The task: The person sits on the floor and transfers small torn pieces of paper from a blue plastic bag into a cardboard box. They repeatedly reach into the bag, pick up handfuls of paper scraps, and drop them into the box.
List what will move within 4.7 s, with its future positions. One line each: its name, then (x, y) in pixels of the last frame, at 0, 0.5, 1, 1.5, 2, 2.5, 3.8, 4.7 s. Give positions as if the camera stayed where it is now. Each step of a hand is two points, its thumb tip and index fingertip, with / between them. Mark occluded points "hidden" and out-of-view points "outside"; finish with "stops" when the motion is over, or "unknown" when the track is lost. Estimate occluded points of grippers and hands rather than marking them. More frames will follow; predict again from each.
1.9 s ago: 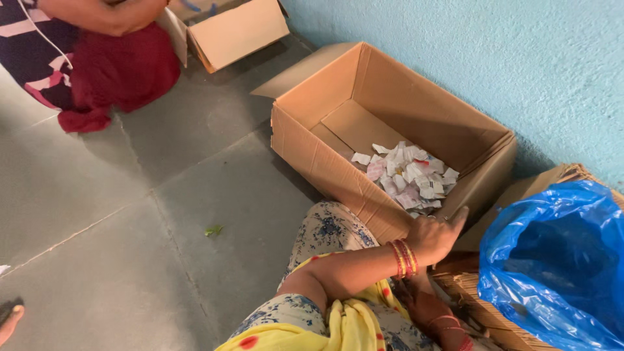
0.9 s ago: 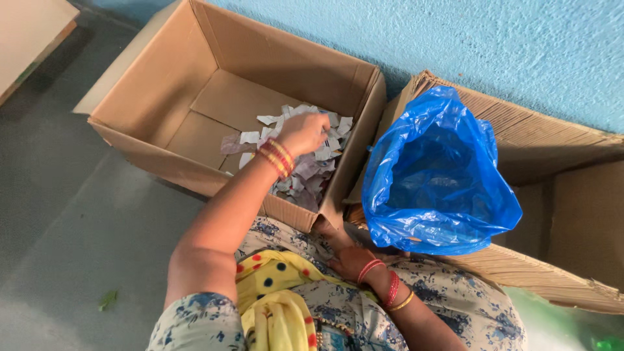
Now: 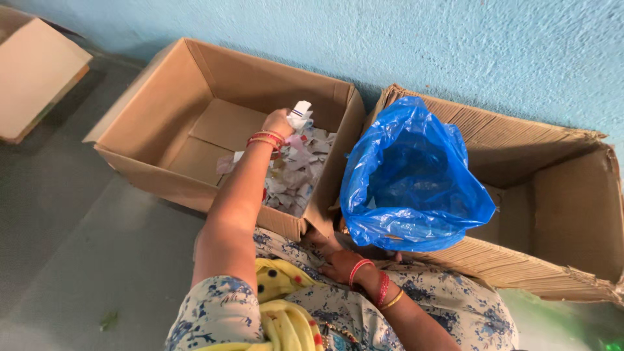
handful of torn paper scraps: (299, 116) (298, 124) (327, 135) (331, 139) (336, 153) (364, 151) (390, 178) (395, 189)
thin translucent pink scrap: hidden (321, 136) (346, 173) (386, 176) (423, 163) hidden hidden hidden
left hand: (290, 127)/(291, 117) (301, 127)/(306, 121) (335, 145)/(341, 138) (337, 154)/(342, 144) (340, 162)/(344, 151) (367, 164)/(371, 158) (393, 184)/(400, 178) (399, 197)/(407, 191)
right hand: (320, 271)/(329, 268) (322, 278)/(328, 270) (359, 230)/(362, 215) (383, 211)/(385, 193) (413, 197)/(415, 183) (413, 195)/(414, 180) (425, 187)/(428, 185) (435, 199)/(428, 176)

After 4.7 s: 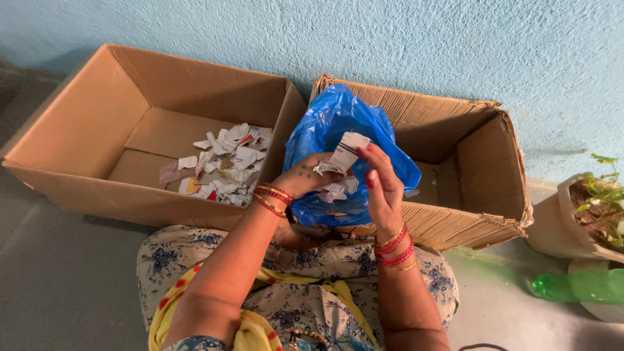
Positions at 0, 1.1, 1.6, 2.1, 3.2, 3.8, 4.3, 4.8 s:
handful of torn paper scraps: (337, 171) (336, 177) (335, 177) (329, 176) (337, 185) (332, 176) (332, 175) (330, 168)
left hand: (341, 178)/(348, 171) (342, 175)/(346, 175) (342, 179)/(347, 172) (340, 178)/(344, 171) (344, 187)/(347, 180) (338, 171)/(341, 159) (335, 168)/(337, 156) (333, 161)/(334, 152)
right hand: (370, 172)/(362, 153) (372, 161)/(388, 146) (340, 183)/(342, 162) (335, 184)/(334, 170) (368, 168)/(369, 151) (349, 177)/(356, 161) (359, 170)/(364, 165) (343, 186)/(343, 178)

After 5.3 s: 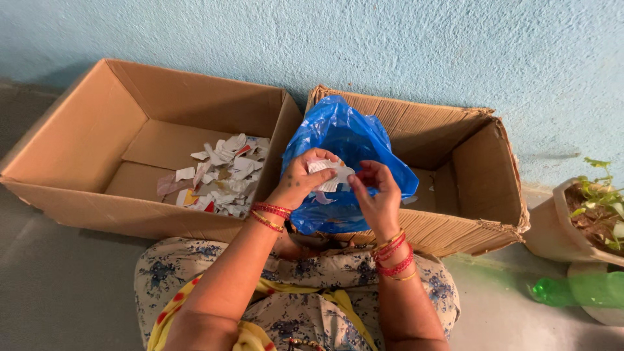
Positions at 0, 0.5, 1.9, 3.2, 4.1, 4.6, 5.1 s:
left hand: (333, 171)/(335, 161) (332, 170)/(334, 161) (338, 179)/(340, 176) (340, 187)/(341, 183) (339, 185)/(344, 157) (335, 173)/(343, 158) (336, 185)/(338, 148)
right hand: (352, 178)/(362, 166) (368, 174)/(377, 166) (352, 179)/(354, 166) (346, 179)/(350, 167) (369, 171)/(375, 156) (372, 169)/(376, 169) (338, 185)/(341, 177)

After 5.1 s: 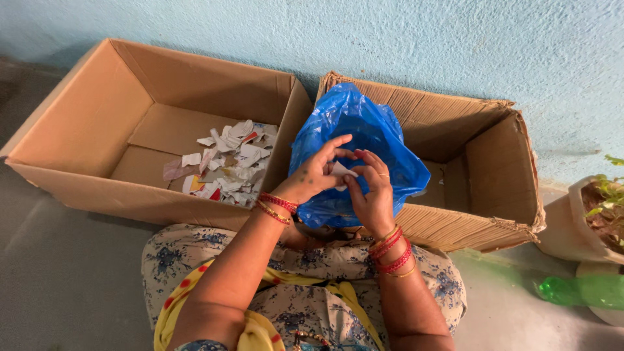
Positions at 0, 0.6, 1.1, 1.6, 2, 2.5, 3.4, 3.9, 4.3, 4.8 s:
handful of torn paper scraps: hidden hidden hidden hidden (265, 129) (273, 137) (238, 115) (290, 100) (243, 122) (247, 139)
left hand: (346, 178)/(349, 140) (293, 118)/(294, 99) (214, 140)/(210, 132) (250, 127)/(232, 115) (282, 136)/(254, 109) (265, 138)/(264, 132) (232, 111)/(232, 105) (285, 105)/(286, 98) (240, 127)/(244, 120) (240, 149)/(242, 140)
right hand: (348, 178)/(352, 170) (352, 178)/(359, 172) (348, 192)/(355, 184) (344, 193)/(348, 181) (343, 189)/(347, 179) (341, 183)/(346, 174) (344, 188)/(350, 180) (341, 184)/(347, 179) (344, 180)/(348, 174) (300, 169)/(292, 158)

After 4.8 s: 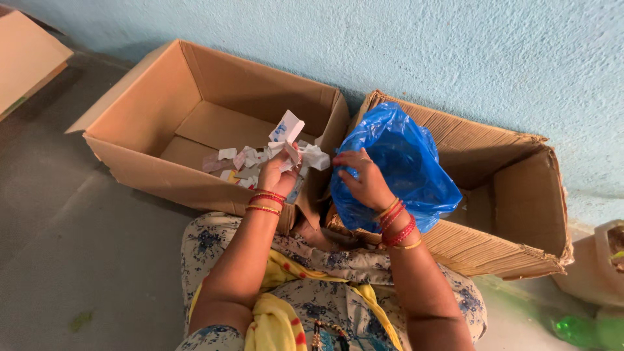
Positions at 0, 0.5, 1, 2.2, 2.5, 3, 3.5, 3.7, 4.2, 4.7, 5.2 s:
handful of torn paper scraps: (293, 142) (292, 139) (298, 143) (358, 156) (378, 164) (370, 158) (374, 156) (374, 157) (374, 160) (376, 166) (381, 170)
white paper scrap with blue dots: hidden hidden hidden (332, 175) (352, 221) (364, 228) (364, 228) hidden hidden hidden hidden
left hand: (285, 151)/(287, 143) (286, 148)/(290, 142) (295, 152)/(296, 144) (353, 151)/(363, 151) (381, 159)/(384, 161) (379, 149)/(384, 148) (379, 146)/(386, 146) (381, 149)/(387, 149) (380, 150)/(386, 150) (382, 157)/(387, 156) (388, 163)/(394, 162)
right hand: (342, 174)/(336, 163) (343, 176)/(337, 170) (318, 239)/(318, 218) (402, 186)/(404, 174) (417, 183)/(420, 169) (431, 174)/(440, 167) (364, 238)/(351, 231) (351, 240)/(348, 236) (348, 238)/(350, 237) (348, 245)/(350, 242) (344, 236)/(343, 233)

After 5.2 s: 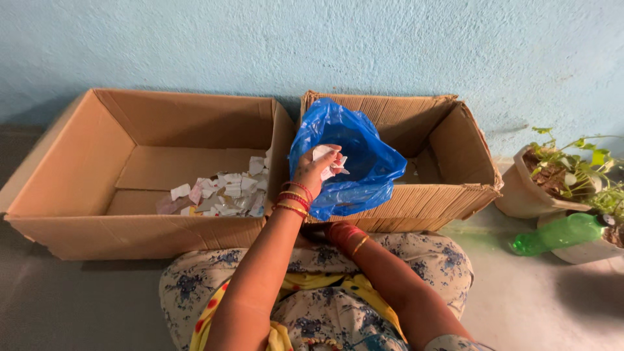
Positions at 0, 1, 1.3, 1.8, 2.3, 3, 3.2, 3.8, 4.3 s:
handful of torn paper scraps: (330, 161) (328, 157) (327, 157) (327, 158) (322, 156) (321, 162) (321, 162) (319, 158) (316, 157)
left hand: (333, 152)/(338, 150) (331, 148)/(336, 146) (331, 147)/(336, 146) (329, 149)/(334, 146) (325, 146)/(330, 144) (322, 149)/(328, 151) (323, 148)/(328, 151) (319, 147)/(326, 148) (319, 146)/(324, 146)
right hand: (316, 232)/(315, 230) (317, 233)/(314, 229) (313, 233)/(307, 228) (326, 233)/(322, 227) (357, 211)/(358, 206) (343, 163)/(340, 154) (343, 165)/(344, 158) (366, 150)/(370, 144) (344, 164)/(343, 160)

